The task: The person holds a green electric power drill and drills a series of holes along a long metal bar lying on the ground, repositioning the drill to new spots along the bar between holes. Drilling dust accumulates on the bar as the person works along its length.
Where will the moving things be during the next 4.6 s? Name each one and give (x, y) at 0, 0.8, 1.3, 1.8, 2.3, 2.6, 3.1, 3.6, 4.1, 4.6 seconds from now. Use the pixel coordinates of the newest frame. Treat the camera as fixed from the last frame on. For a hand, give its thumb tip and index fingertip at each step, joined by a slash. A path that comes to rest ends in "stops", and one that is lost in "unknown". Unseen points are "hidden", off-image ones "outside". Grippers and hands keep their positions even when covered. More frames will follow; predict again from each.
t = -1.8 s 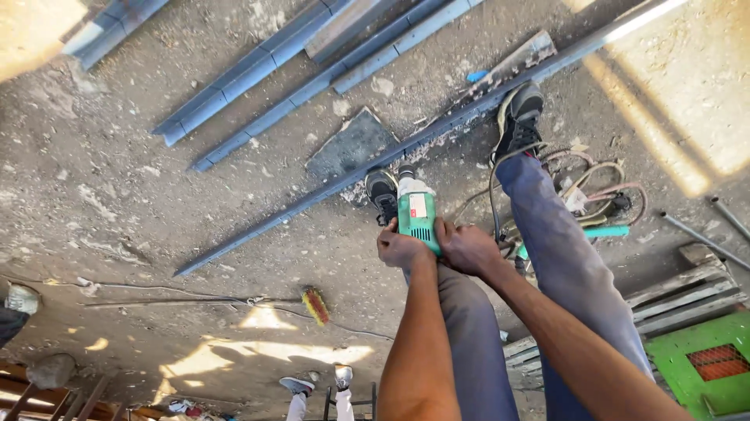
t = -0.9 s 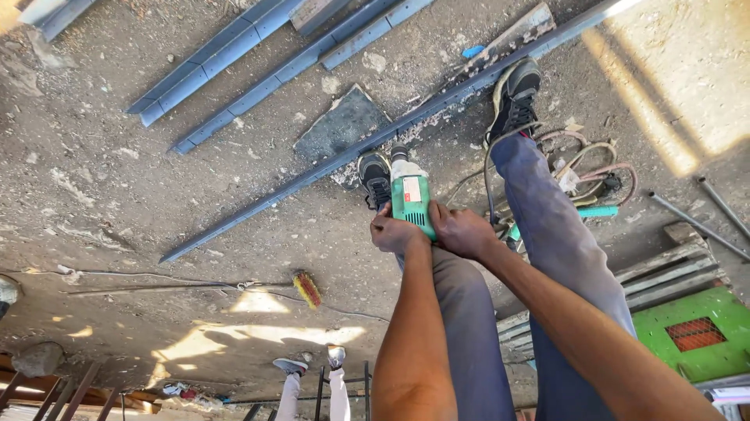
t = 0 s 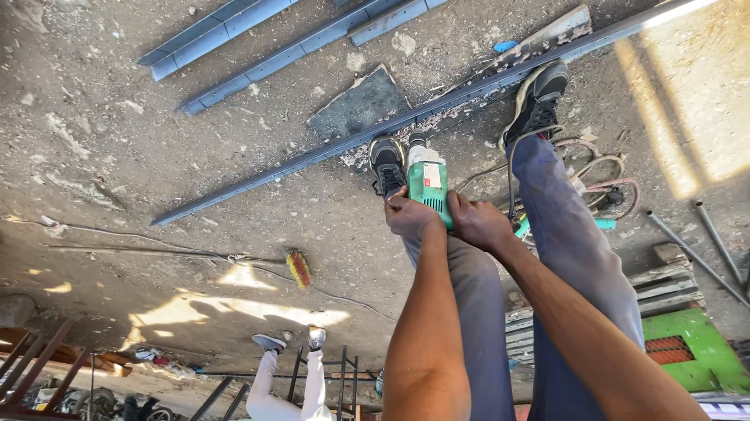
left hand: (392, 200)/(406, 189) (391, 197)/(405, 187) (392, 196)/(407, 184) (394, 195)/(406, 183) (395, 190)/(408, 179) stops
right hand: (450, 229)/(452, 198) (451, 225)/(449, 193) (452, 222)/(454, 194) (450, 220)/(454, 193) (447, 220)/(454, 197) (447, 218)/(454, 196) (450, 215)/(456, 198) (455, 215)/(458, 194) stops

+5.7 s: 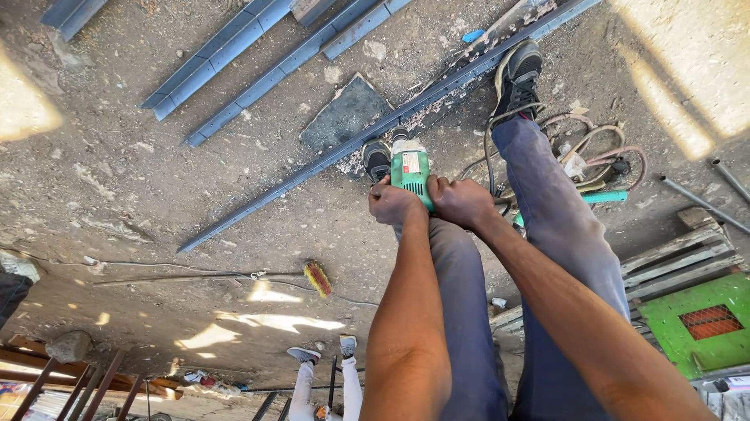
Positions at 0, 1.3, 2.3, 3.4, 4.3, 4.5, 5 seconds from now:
green electric power drill: (410, 172) (409, 181) (454, 204) (388, 196) (380, 198) stops
left hand: (379, 188)/(388, 176) (380, 188)/(388, 184) (435, 185)/(437, 184) (370, 177)/(372, 176) (360, 181)/(367, 177) stops
right hand: (438, 197)/(437, 186) (435, 222)/(439, 200) (463, 240)/(475, 224) (402, 225)/(409, 203) (400, 229)/(400, 205) stops

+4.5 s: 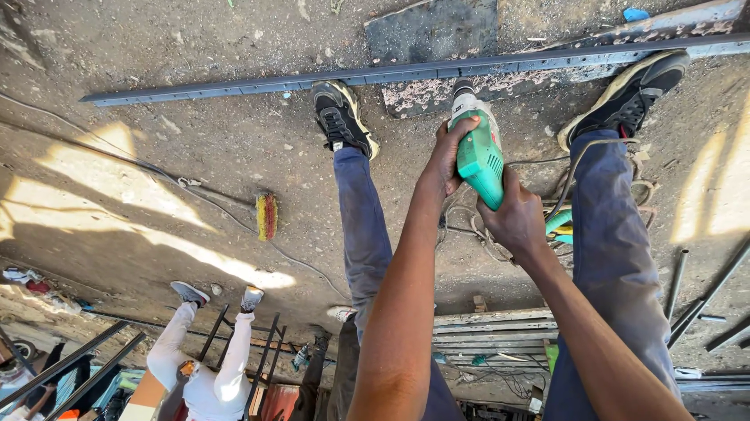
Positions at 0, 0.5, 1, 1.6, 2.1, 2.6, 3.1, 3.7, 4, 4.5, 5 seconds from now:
green electric power drill: (478, 151) (478, 149) (477, 149) (478, 145) (468, 152) (484, 145) (483, 141) (488, 139) (488, 139) (489, 136) (491, 131)
left hand: (482, 116)/(454, 119) (484, 113)/(457, 116) (481, 113)/(454, 117) (467, 117)/(452, 112) (459, 148)/(456, 148) (496, 151)/(491, 151) (490, 144)/(487, 150) (504, 140)/(501, 141) (499, 141)/(496, 143) (498, 135)/(496, 140) (501, 131)/(500, 135)
right hand: (483, 198)/(502, 171) (483, 195)/(502, 169) (481, 196)/(501, 171) (480, 200)/(498, 168) (480, 211)/(487, 180) (496, 201)/(498, 177) (486, 214)/(486, 180) (505, 217)/(500, 176) (501, 216)/(495, 177) (504, 212)/(499, 174) (507, 210)/(501, 175)

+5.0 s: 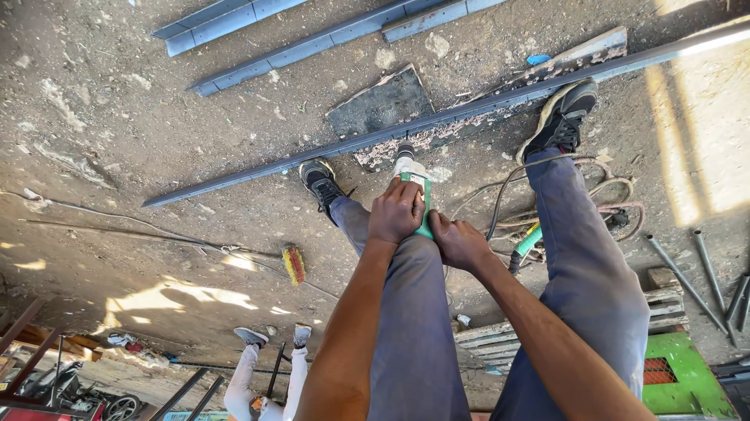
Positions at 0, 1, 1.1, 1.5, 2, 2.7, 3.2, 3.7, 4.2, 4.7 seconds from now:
green electric power drill: (415, 193) (417, 194) (417, 193) (417, 193) (417, 193) (417, 193) (418, 193) (416, 195) (406, 209) (409, 259)
left hand: (419, 194)/(420, 195) (417, 193)/(419, 196) (418, 193)/(419, 196) (419, 192)/(421, 196) (417, 192)/(419, 196) (417, 192)/(419, 196) (416, 192)/(419, 195) (415, 191)/(418, 194) (393, 206)/(391, 202) (408, 233)/(397, 225)
right hand: (442, 249)/(433, 222) (441, 246)/(433, 220) (441, 246)/(433, 219) (441, 246)/(433, 222) (443, 245)/(435, 222) (443, 246)/(436, 222) (441, 247)/(435, 220) (441, 244)/(434, 219) (431, 251)/(421, 223) (427, 307)/(430, 276)

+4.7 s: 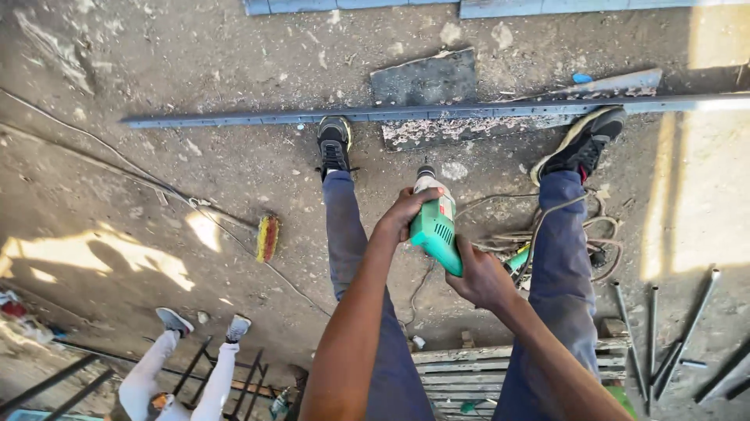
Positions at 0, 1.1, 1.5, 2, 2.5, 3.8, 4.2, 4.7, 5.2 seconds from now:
green electric power drill: (435, 222) (411, 168) (407, 166) (419, 156) (424, 156) (431, 157) (423, 154) stops
left hand: (445, 191)/(422, 192) (421, 142)/(411, 140) (411, 147)/(392, 139) (414, 137)/(418, 135) (419, 150)/(424, 150) (426, 159)/(432, 164) (415, 154)/(424, 158) stops
right hand: (446, 274)/(457, 241) (417, 212)/(433, 188) (413, 215)/(427, 189) (412, 211)/(427, 185) (428, 208)/(432, 188) (439, 207)/(440, 188) (432, 205)/(431, 187) stops

